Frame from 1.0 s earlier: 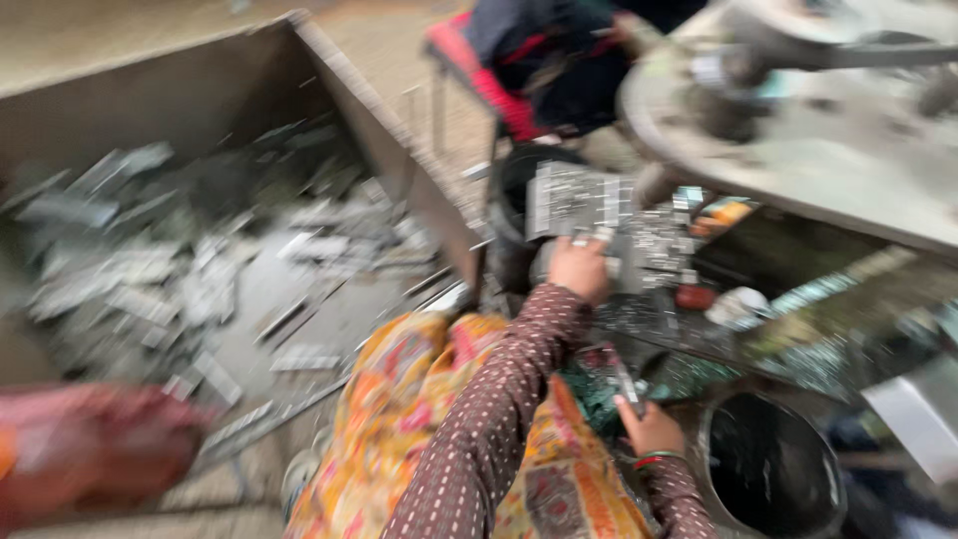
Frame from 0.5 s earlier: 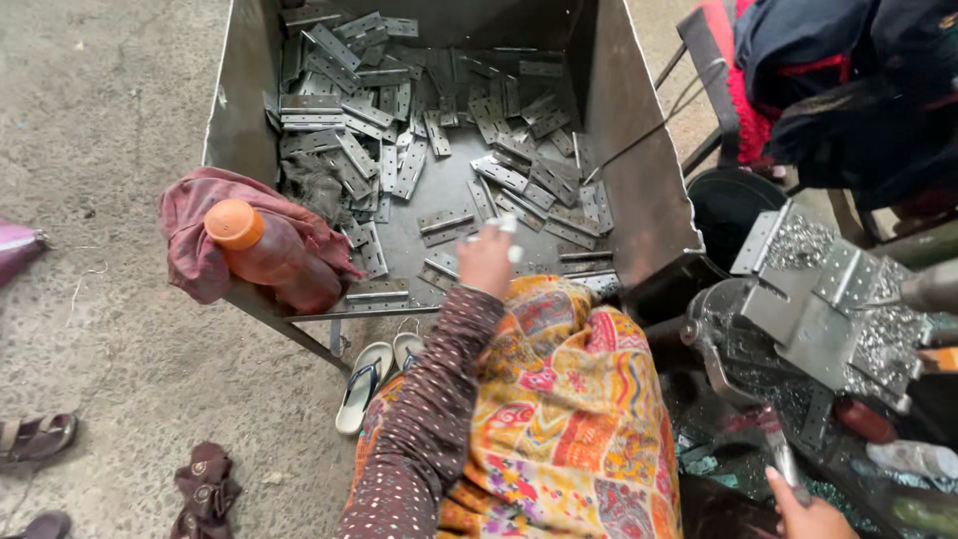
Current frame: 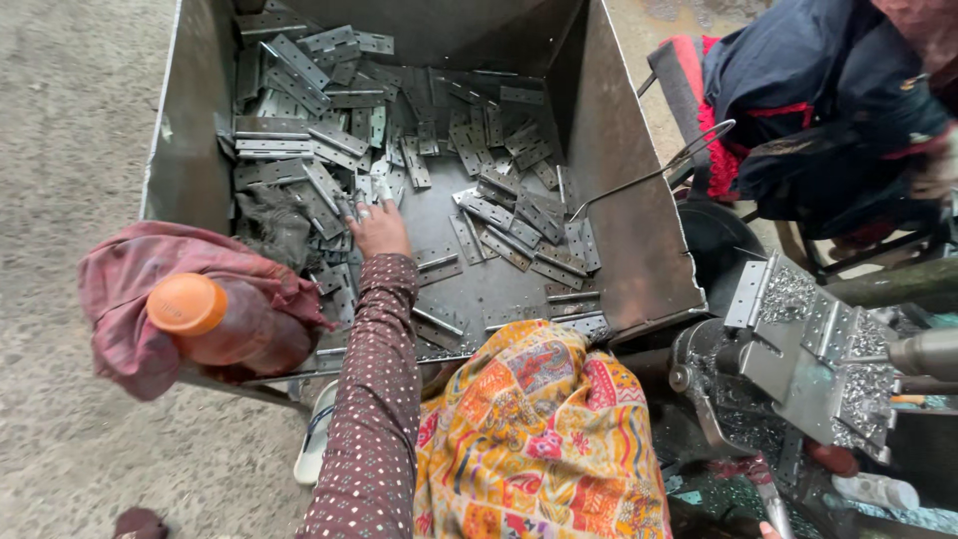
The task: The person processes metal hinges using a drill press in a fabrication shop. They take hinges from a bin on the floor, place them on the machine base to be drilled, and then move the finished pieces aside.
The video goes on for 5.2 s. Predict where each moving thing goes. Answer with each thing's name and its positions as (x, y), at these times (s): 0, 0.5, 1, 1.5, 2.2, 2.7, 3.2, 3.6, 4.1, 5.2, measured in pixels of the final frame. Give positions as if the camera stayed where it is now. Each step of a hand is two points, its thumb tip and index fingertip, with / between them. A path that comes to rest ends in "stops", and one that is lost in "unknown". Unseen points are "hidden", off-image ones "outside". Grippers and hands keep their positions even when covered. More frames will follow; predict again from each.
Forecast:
steel butt hinge: hidden (427, 222) (808, 345) (841, 401) (838, 372) (841, 366) (846, 353) (844, 354) (854, 344) (855, 329)
steel butt hinge: (831, 329) (831, 329) (831, 329) (831, 329) (831, 329) (855, 308) (866, 295) (855, 300) (864, 298) hidden
bent metal lever handle: (764, 479) (765, 481) (766, 483) (770, 488) (759, 479) (738, 477) (760, 480) (756, 479) (752, 479) (741, 484)
left hand: (387, 214)/(382, 199) (422, 234)/(423, 233) (766, 367)/(776, 366) (811, 441)/(807, 420) (815, 406)/(801, 391) (819, 400)/(807, 387) (819, 389)/(804, 383) (817, 397)/(799, 392) (810, 390)/(795, 387) (825, 370)/(811, 367)

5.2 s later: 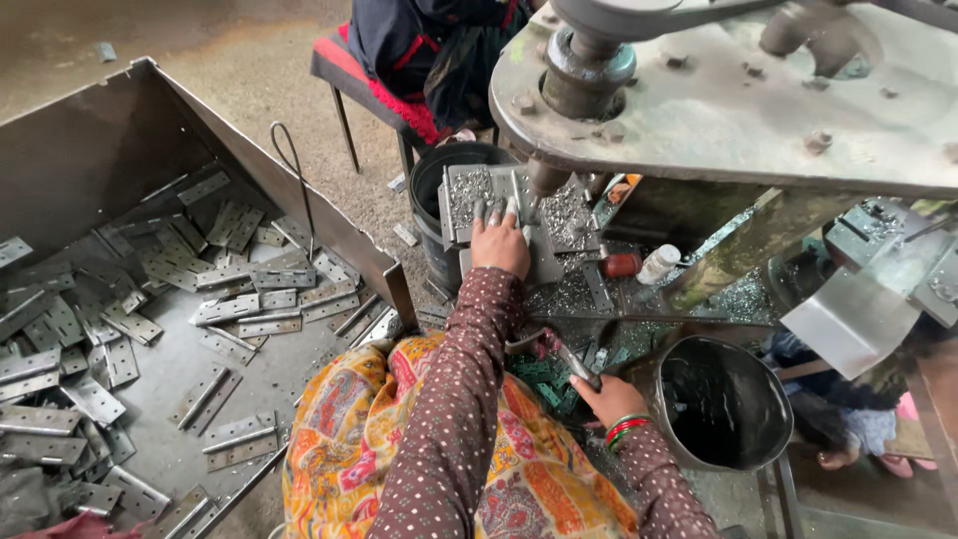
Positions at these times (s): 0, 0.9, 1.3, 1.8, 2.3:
steel butt hinge: (510, 195) (504, 241) (507, 241) (529, 246) (522, 234)
left hand: (518, 238)/(517, 241) (528, 268)/(523, 254) (497, 270)/(487, 245) (535, 288)/(525, 276) (530, 271)/(523, 261)

